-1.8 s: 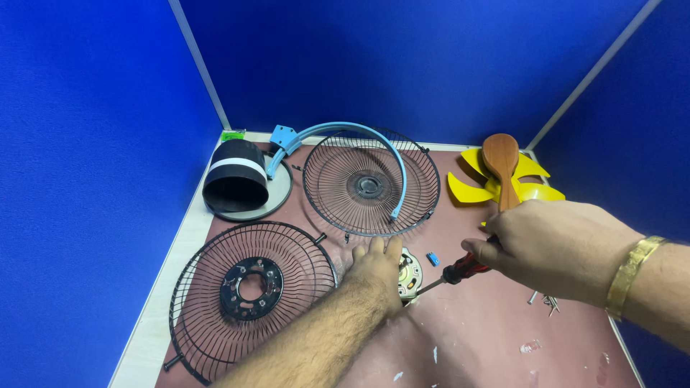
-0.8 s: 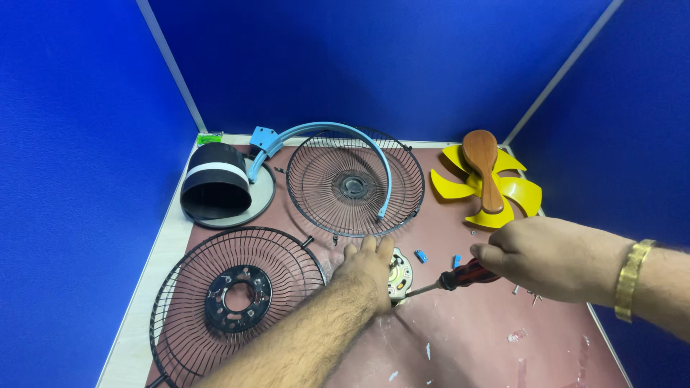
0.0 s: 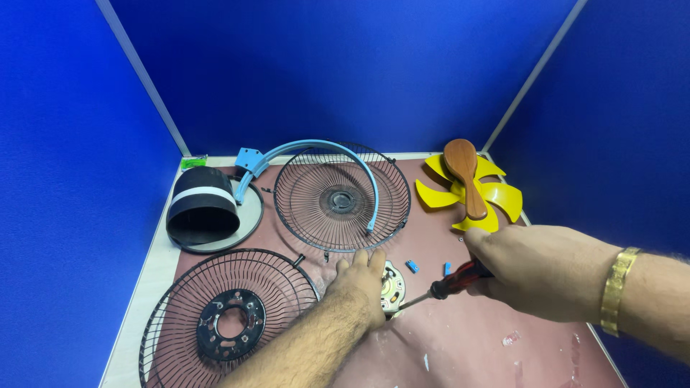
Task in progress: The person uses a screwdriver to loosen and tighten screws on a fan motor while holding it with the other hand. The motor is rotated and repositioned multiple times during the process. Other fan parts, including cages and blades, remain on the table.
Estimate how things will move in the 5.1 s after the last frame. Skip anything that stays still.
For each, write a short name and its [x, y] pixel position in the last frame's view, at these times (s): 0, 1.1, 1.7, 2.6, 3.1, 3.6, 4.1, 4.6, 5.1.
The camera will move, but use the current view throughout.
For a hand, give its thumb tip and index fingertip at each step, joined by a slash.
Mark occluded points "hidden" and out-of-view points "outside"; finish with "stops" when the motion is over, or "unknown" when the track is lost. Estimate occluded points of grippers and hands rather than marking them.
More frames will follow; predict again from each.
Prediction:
red and black screwdriver: [442, 288] [440, 285] [436, 287] [436, 277] [447, 277] [428, 282] [431, 281] [418, 275] [431, 277]
right hand: [470, 287]/[498, 275] [455, 286]/[462, 260] [457, 289]/[467, 262] [457, 267]/[475, 226] [470, 270]/[512, 269] [415, 264]/[427, 247] [450, 254]/[429, 262] [414, 257]/[424, 254] [440, 259]/[468, 240]

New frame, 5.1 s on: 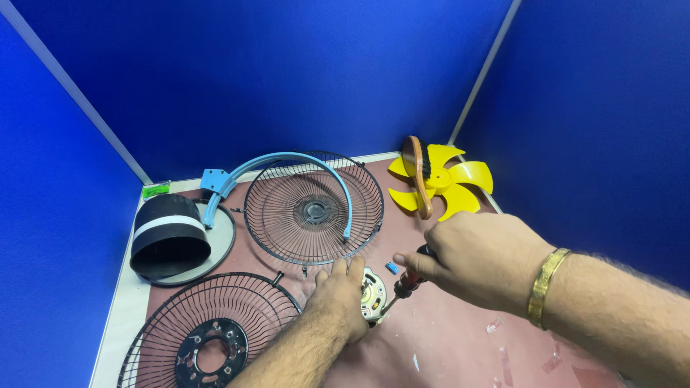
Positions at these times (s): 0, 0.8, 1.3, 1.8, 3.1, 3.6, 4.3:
right hand: [413, 266]/[439, 243] [421, 248]/[424, 253] [417, 255]/[448, 263] [416, 262]/[419, 257] [427, 251]/[427, 245] [435, 254]/[448, 256] [435, 246]/[436, 244]

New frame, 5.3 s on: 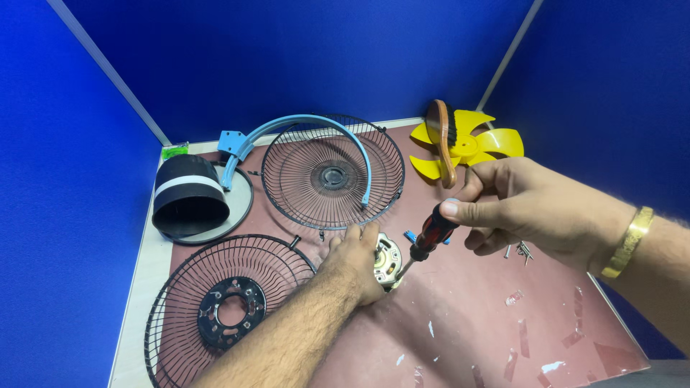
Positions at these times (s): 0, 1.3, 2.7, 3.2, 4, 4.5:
right hand: [450, 209]/[455, 214] [451, 208]/[446, 199] [439, 201]/[450, 217] [439, 196]/[458, 212] [449, 207]/[443, 209] [439, 211]/[461, 216]

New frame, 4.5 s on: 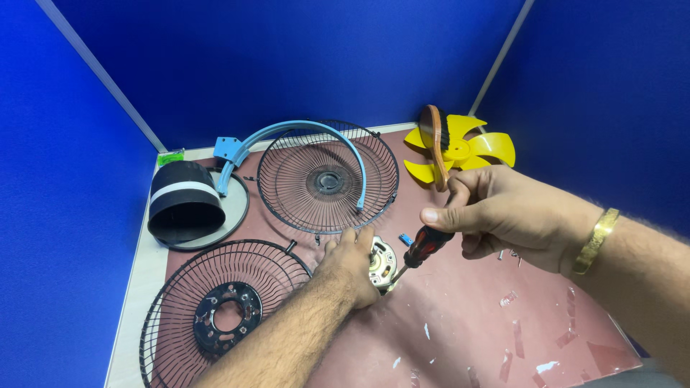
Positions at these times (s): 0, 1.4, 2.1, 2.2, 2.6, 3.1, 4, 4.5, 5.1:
right hand: [433, 215]/[454, 220] [427, 228]/[436, 236] [429, 219]/[430, 221] [433, 215]/[429, 214] [430, 221]/[439, 217] [435, 202]/[444, 212] [421, 210]/[439, 215] [434, 217]/[428, 222] [416, 214]/[437, 218]

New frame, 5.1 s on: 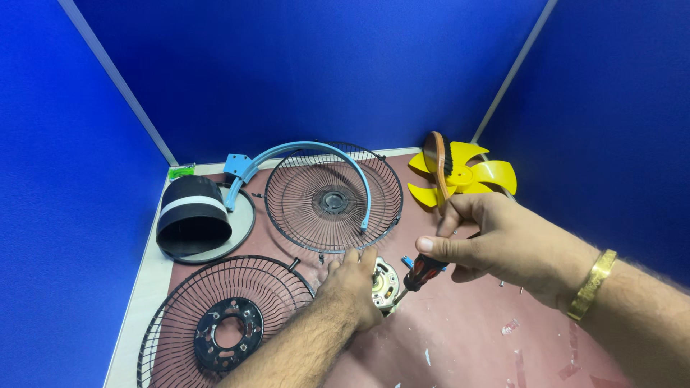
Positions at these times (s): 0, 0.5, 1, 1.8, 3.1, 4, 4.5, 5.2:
right hand: [421, 243]/[442, 248] [435, 242]/[439, 245] [422, 254]/[438, 254] [427, 251]/[432, 237] [426, 240]/[432, 244] [415, 234]/[443, 244] [418, 227]/[428, 249] [438, 225]/[433, 246]

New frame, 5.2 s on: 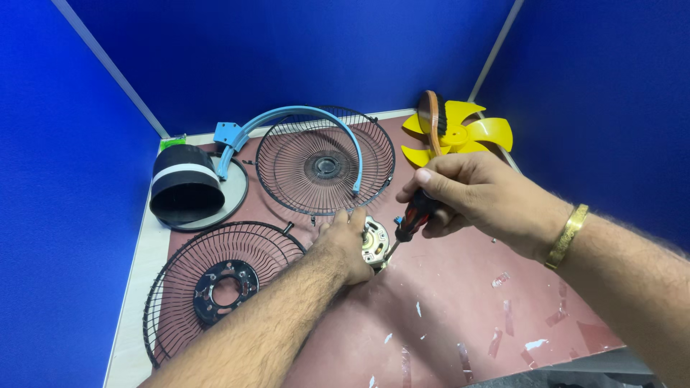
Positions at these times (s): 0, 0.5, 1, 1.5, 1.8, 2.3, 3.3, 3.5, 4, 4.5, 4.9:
right hand: [422, 174]/[418, 196] [442, 182]/[417, 186] [414, 218]/[428, 193] [449, 201]/[433, 197] [441, 195]/[441, 194] [435, 193]/[435, 192] [443, 193]/[439, 190] [439, 189]/[437, 193] [433, 192]/[434, 202] [427, 184]/[434, 196] [422, 192]/[422, 194]

